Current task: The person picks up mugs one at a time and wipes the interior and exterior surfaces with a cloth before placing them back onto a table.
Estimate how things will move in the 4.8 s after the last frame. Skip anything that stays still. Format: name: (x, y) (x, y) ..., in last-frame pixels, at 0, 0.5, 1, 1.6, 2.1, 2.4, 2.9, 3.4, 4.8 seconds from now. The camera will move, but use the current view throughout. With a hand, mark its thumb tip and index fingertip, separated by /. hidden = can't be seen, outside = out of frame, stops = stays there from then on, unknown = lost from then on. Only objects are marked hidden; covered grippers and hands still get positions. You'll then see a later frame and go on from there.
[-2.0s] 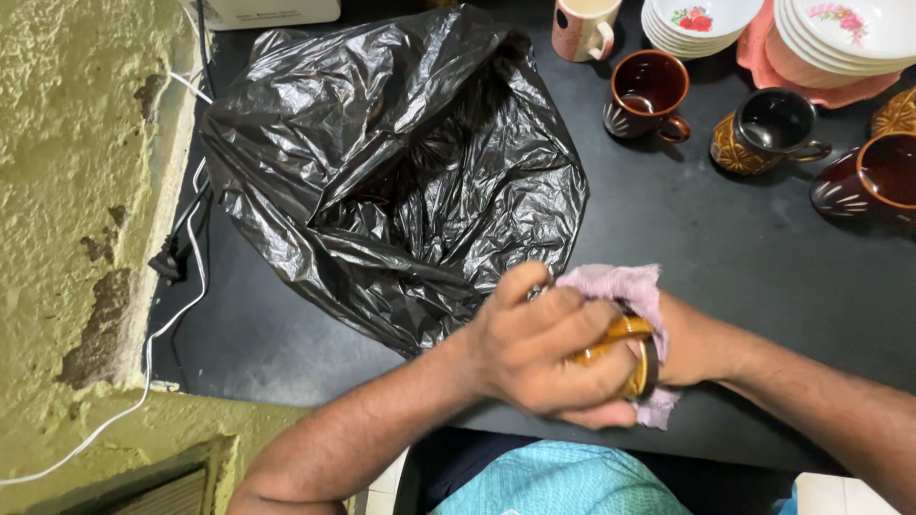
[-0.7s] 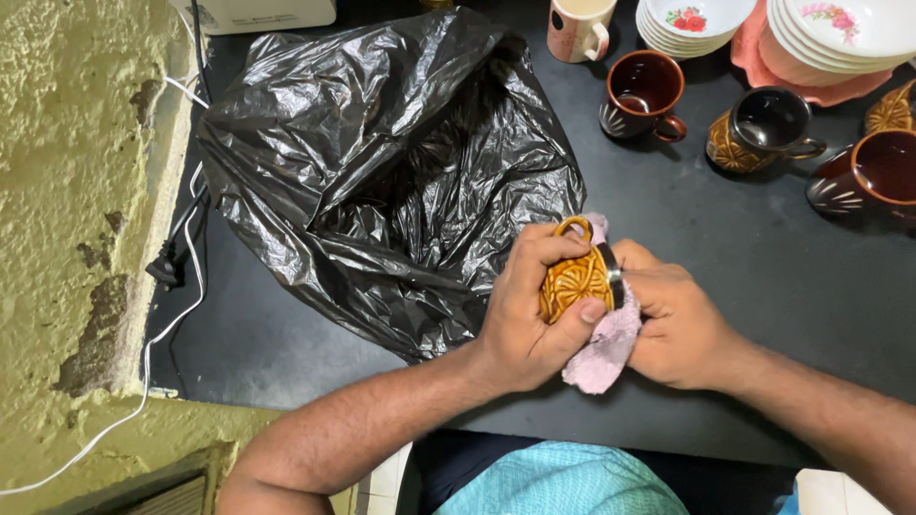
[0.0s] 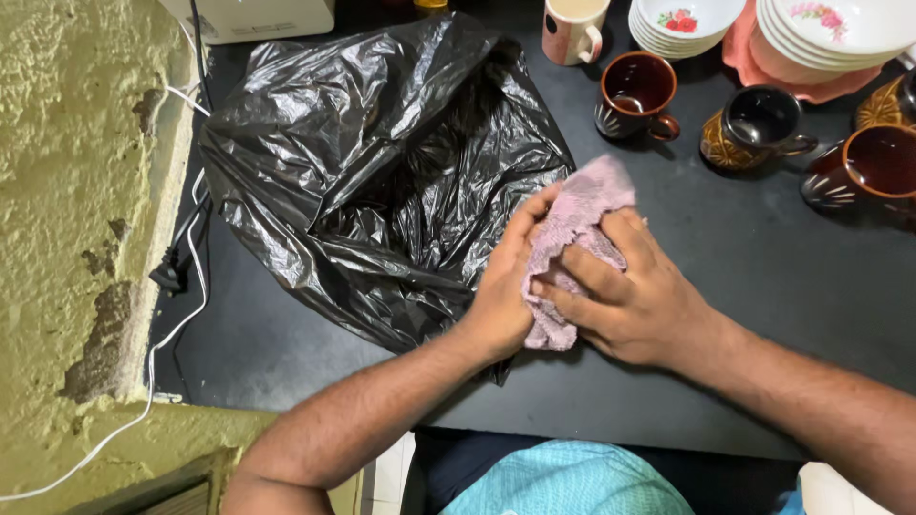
amber patterned ceramic mug: (561, 260) (588, 283) (637, 262) (654, 220) (617, 233) (655, 201) (587, 241) (614, 253) (560, 266)
pink cloth: (575, 250) (605, 269) (684, 269) (654, 265) (649, 258) (653, 262) (626, 280) (621, 286) (533, 285)
left hand: (549, 235)/(560, 188) (583, 299)/(579, 207) (629, 351)/(563, 196) (544, 262)/(574, 248) (597, 291)/(572, 215) (567, 278)/(595, 240) (601, 292)/(566, 197) (589, 272)/(606, 242) (567, 288)/(564, 242)
right hand: (570, 324)/(544, 298) (582, 302)/(575, 244) (682, 285)/(650, 211) (713, 258)/(658, 171) (598, 292)/(617, 193) (726, 207)/(657, 162) (598, 330)/(596, 204) (590, 306)/(619, 210) (549, 337)/(602, 223)

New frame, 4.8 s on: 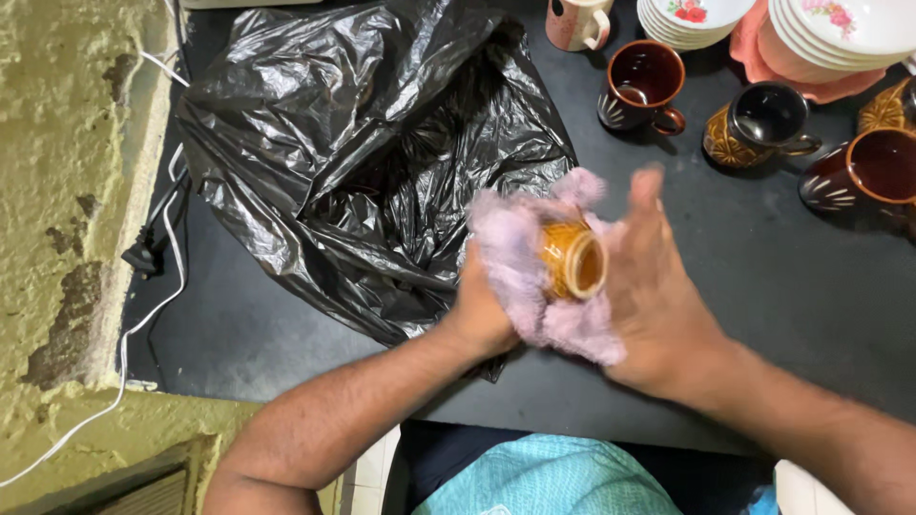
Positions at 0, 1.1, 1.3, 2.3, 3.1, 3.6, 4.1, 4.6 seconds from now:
amber patterned ceramic mug: (570, 260) (632, 302) (642, 328) outside outside outside outside outside
pink cloth: (541, 279) (571, 327) (586, 347) (624, 290) (635, 296) (636, 298) (637, 301) (640, 277)
left hand: (576, 283)/(573, 235) (582, 300)/(620, 216) (582, 325)/(626, 253) (612, 286)/(626, 267) (616, 296)/(631, 273) (618, 299)/(633, 276) (618, 301)/(633, 278) (611, 311)/(644, 294)
right hand: (556, 333)/(618, 217) (601, 358)/(623, 252) (602, 348)/(618, 278) outside outside outside outside outside

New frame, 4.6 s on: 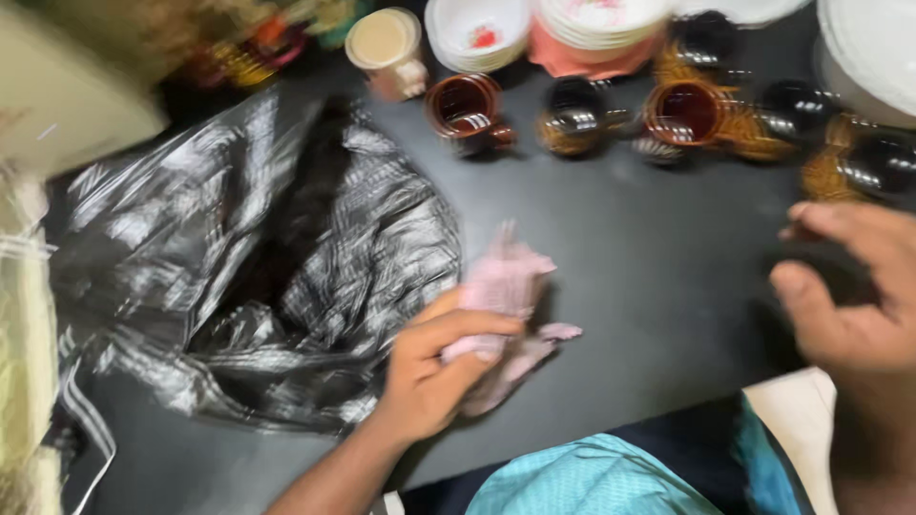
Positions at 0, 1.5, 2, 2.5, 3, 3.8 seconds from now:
pink cloth: (501, 315) (479, 264) (485, 249) (475, 266) (476, 266) (493, 238)
dark red glossy mug with white marks: hidden (227, 283) (239, 278) hidden hidden (330, 286)
left hand: (488, 354)/(509, 330) (240, 304)/(137, 266) (230, 314)/(206, 256) (245, 283)/(248, 273) (234, 271)/(228, 278) (345, 329)/(297, 267)
right hand: (778, 257)/(831, 212) (551, 253)/(495, 246) (561, 241)/(523, 244) (538, 257)/(480, 237) (545, 254)/(481, 241) (557, 268)/(520, 253)

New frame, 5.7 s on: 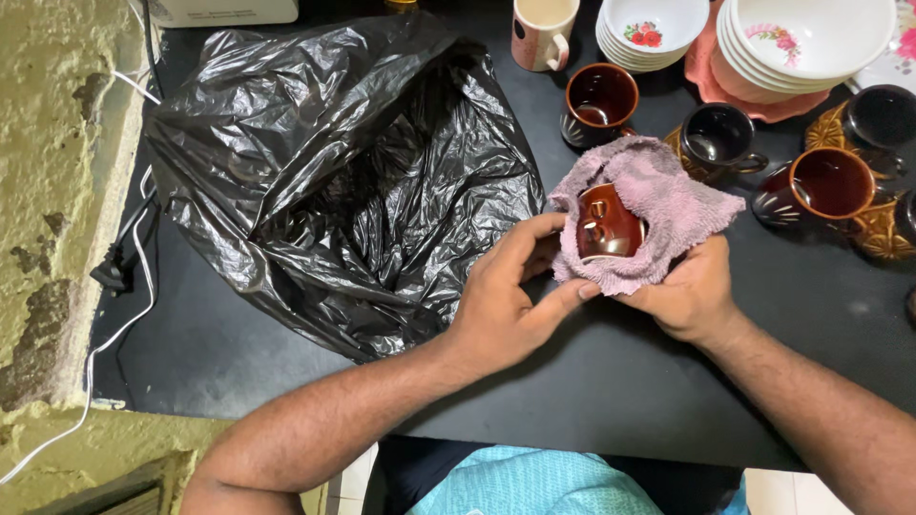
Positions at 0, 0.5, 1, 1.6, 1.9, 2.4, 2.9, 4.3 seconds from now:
pink cloth: (651, 212) (619, 219) (609, 251) (578, 287) (591, 293) (576, 273) (592, 277) (591, 291)
dark red glossy mug with white marks: (608, 225) (575, 223) (571, 270) (578, 287) (593, 286) (581, 279) (593, 271) (586, 273)
left hand: (595, 288)/(572, 221) (582, 269)/(563, 196) (530, 227)/(564, 222) (550, 243)/(583, 242) (562, 259)/(590, 231) (546, 236)/(575, 233) (561, 261)/(575, 242) (558, 248)/(566, 238)
right hand: (611, 284)/(620, 207) (621, 258)/(597, 240) (659, 256)/(678, 218) (564, 343)/(585, 247) (561, 334)/(597, 250) (568, 317)/(562, 262) (595, 302)/(598, 236) (632, 286)/(591, 237)

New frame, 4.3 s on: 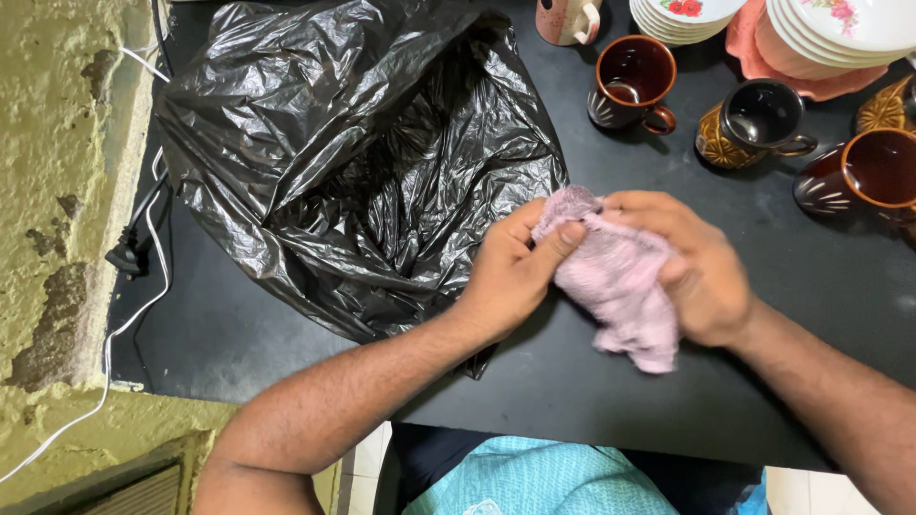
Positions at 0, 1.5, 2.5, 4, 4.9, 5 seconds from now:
pink cloth: (613, 276) (612, 275) (628, 277) (607, 278) (643, 291) (643, 290)
dark red glossy mug with white marks: (608, 257) (615, 266) (626, 259) (611, 267) (634, 258) (634, 257)
left hand: (579, 230)/(587, 219) (582, 235)/(578, 235) (597, 262)/(590, 236) (595, 243)/(586, 239) (632, 315)/(651, 221) (629, 312)/(646, 215)
right hand: (660, 274)/(615, 219) (609, 317)/(613, 218) (628, 284)/(616, 214) (609, 329)/(627, 235) (651, 231)/(626, 214) (644, 250)/(624, 206)

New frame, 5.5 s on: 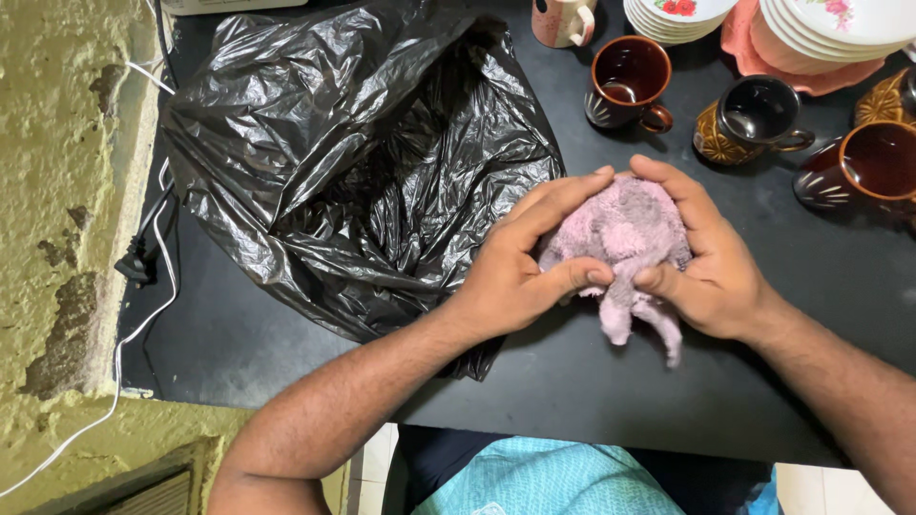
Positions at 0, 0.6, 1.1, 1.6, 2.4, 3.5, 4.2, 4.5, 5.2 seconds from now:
pink cloth: (620, 246) (619, 249) (587, 255) (626, 254) (662, 266) (673, 236) (667, 250) (643, 263) (640, 263)
dark red glossy mug with white marks: (620, 236) (619, 237) (583, 250) (605, 250) (626, 265) (651, 247) (637, 258) (609, 234) (610, 247)
left hand: (608, 276)/(602, 184) (608, 280)/(611, 189) (557, 210)/(580, 181) (571, 218)/(589, 186) (610, 288)/(623, 201) (603, 278)/(606, 187) (617, 303)/(625, 208) (584, 262)/(598, 191) (600, 272)/(605, 216)
right hand: (632, 278)/(638, 169) (633, 260)/(629, 170) (639, 357)/(623, 205) (625, 290)/(617, 193) (633, 257)/(640, 212) (692, 191)/(660, 181) (678, 207)/(645, 183) (623, 281)/(613, 199) (618, 290)/(613, 201)

